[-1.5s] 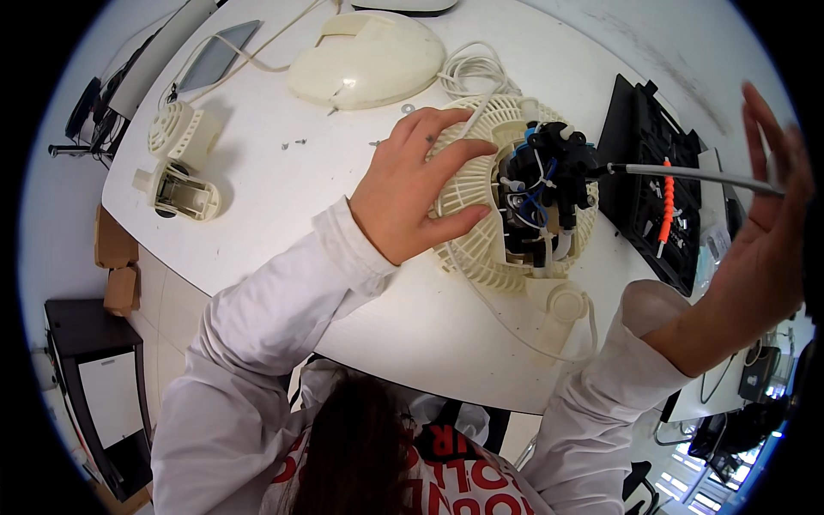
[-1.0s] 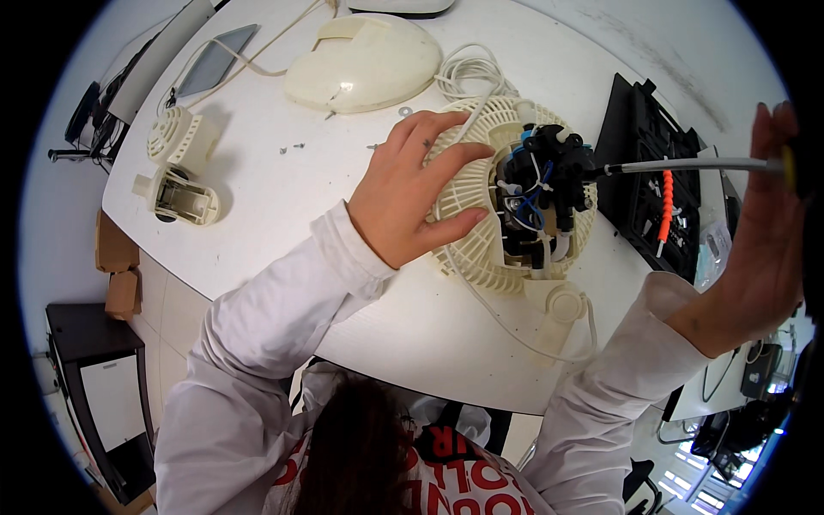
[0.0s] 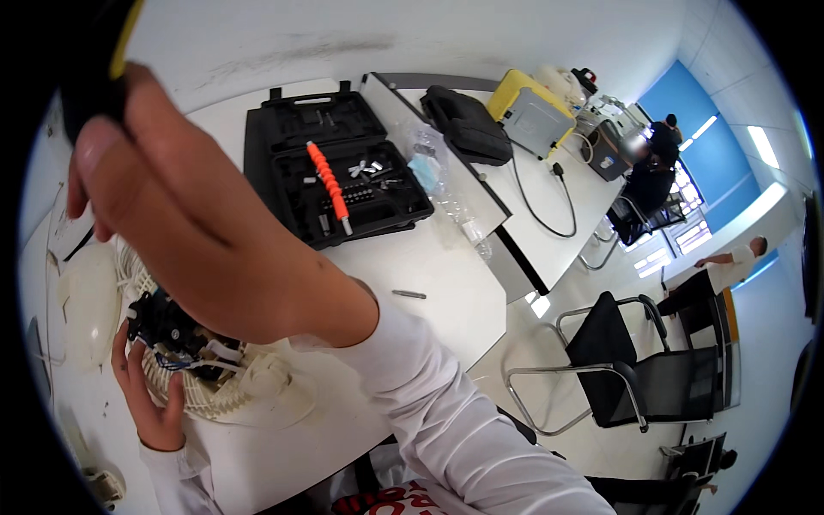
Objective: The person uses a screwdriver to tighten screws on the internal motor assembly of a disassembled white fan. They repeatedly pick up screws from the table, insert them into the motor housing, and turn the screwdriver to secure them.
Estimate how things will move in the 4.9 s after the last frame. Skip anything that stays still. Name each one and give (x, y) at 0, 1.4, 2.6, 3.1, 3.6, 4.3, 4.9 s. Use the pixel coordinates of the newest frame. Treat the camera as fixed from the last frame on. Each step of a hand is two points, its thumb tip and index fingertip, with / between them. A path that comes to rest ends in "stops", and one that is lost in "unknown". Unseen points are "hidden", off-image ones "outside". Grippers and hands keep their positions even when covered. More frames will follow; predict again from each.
black and yellow screwdriver: (93, 109) (91, 130) (200, 152) (231, 108) (175, 205) (209, 165) (179, 171)
silver motor screw: hidden hidden (180, 289) (193, 274) (165, 300) (182, 282) (179, 289)
right hand: (97, 143)/(97, 130) (81, 215)/(88, 117) (183, 137)/(177, 33) (181, 102)/(192, 57) (150, 203)/(145, 49) (196, 61)/outside (117, 142)/(166, 47)

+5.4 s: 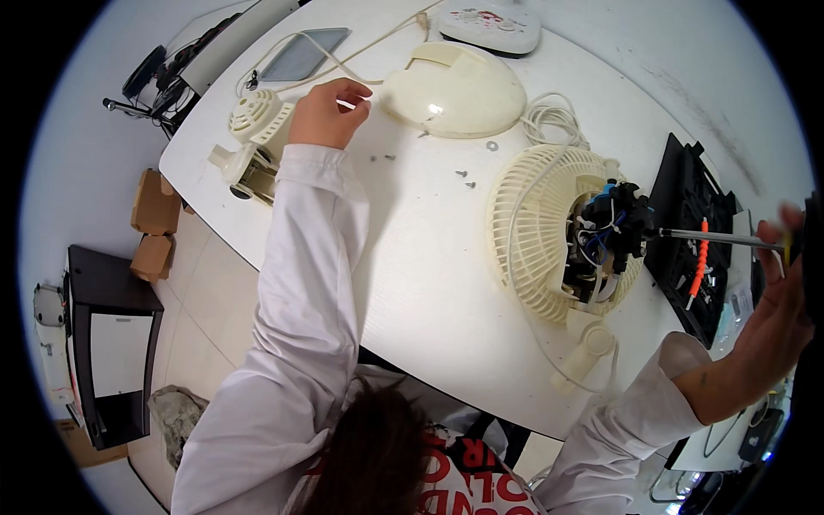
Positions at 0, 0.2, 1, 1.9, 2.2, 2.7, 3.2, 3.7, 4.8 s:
black and yellow screwdriver: (779, 247) (780, 250) (780, 256) (781, 256) (782, 255) (781, 255) (784, 238) (806, 258) (726, 233)
small silver screw: (390, 157) (390, 157) (392, 156) (418, 162) stops
short wide-headed silver screw: (470, 184) (470, 184) (470, 184) (470, 184) (470, 184) (477, 181) (484, 178) (512, 188) (530, 219)
left hand: (365, 106)/(365, 96) (371, 110)/(369, 99) (381, 161)/(384, 152) (408, 165)/(411, 156) (424, 172)/(429, 158) (460, 187)/(467, 179) (472, 185)/(480, 171) (503, 196)/(513, 180) (519, 226)/(525, 208)
right hand: (803, 241)/(800, 200) (805, 232)/(802, 201) (805, 230)/(799, 220) (803, 228)/(797, 221) (804, 250)/(801, 225) (804, 270)/(801, 221) unknown

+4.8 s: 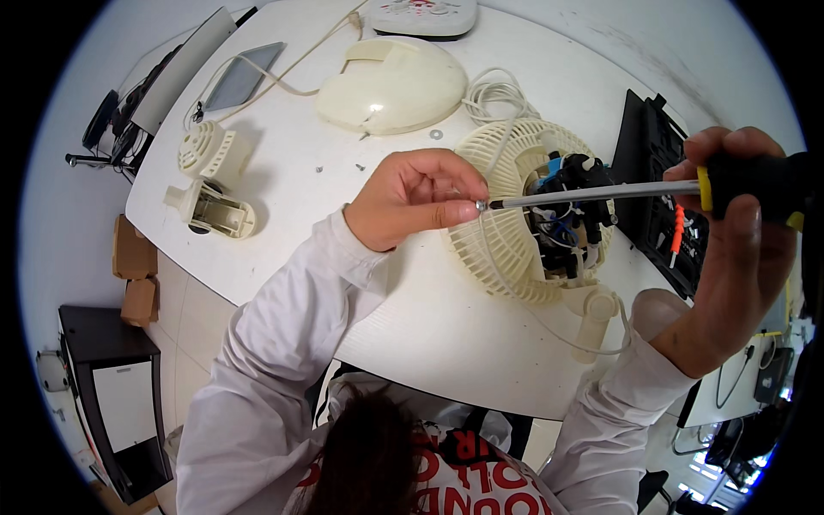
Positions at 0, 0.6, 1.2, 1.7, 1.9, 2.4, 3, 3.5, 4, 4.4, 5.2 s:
black and yellow screwdriver: (698, 188) (750, 196) (764, 196) (768, 185) (767, 188) (781, 204) (799, 219) (797, 210) (798, 213) stops
small silver screw: (359, 167) (359, 167) (359, 167) (365, 156) (386, 146) (556, 171) (607, 171) (602, 195) (591, 193) stops
short wide-headed silver screw: (480, 205) (413, 174) (413, 174) (413, 174) (413, 174) hidden hidden hidden hidden hidden hidden
left hand: (468, 214)/(472, 194) (389, 171)/(400, 156) (339, 172)/(348, 155) (358, 158)/(361, 151) (372, 142)/(373, 136) (507, 182)/(504, 156) (565, 172)/(572, 156) (567, 194)/(581, 184) (558, 191)/(577, 181) (559, 188)/(580, 181) (550, 189)/(582, 181)
right hand: (731, 206)/(709, 118) (782, 215)/(768, 143) (799, 209)/(783, 142) (801, 218)/(789, 158) (804, 216)/(790, 156) unknown

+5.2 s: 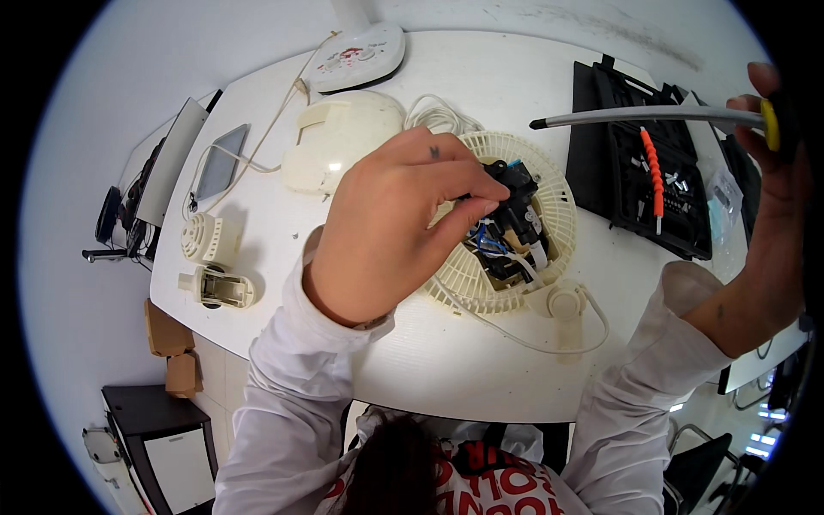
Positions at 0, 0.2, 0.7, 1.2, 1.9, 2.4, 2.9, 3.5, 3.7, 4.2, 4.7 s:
black and yellow screwdriver: (764, 122) (765, 124) (738, 152) (717, 143) (716, 139) (713, 146) (717, 148) (619, 56) (582, 17) outside (554, 13)
left hand: (466, 207)/(493, 188) (458, 210)/(491, 179) (483, 209)/(490, 188) (483, 209)/(492, 189) (481, 207)/(495, 186) (482, 206)/(491, 184) (484, 212)/(495, 189) (449, 209)/(452, 190) (457, 204)/(450, 189) (467, 180)/(450, 177) (474, 180)/(466, 176)

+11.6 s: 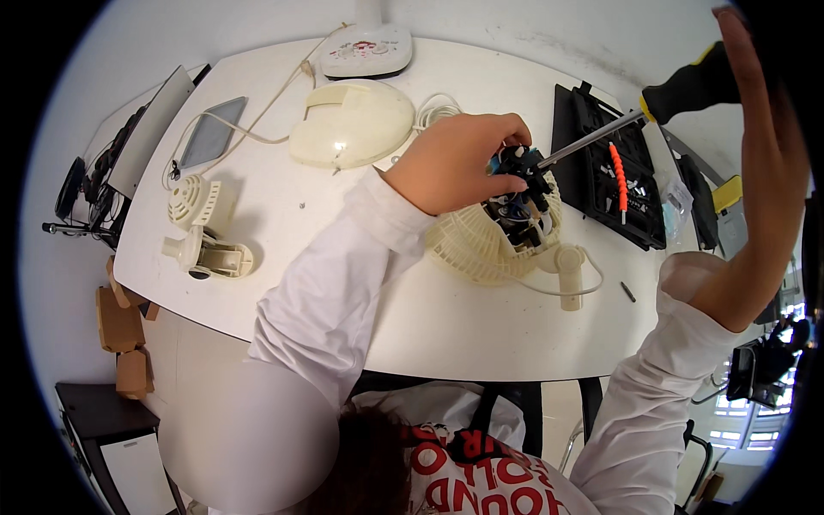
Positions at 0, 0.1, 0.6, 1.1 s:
black and yellow screwdriver: hidden (642, 106) (624, 96) (633, 97)

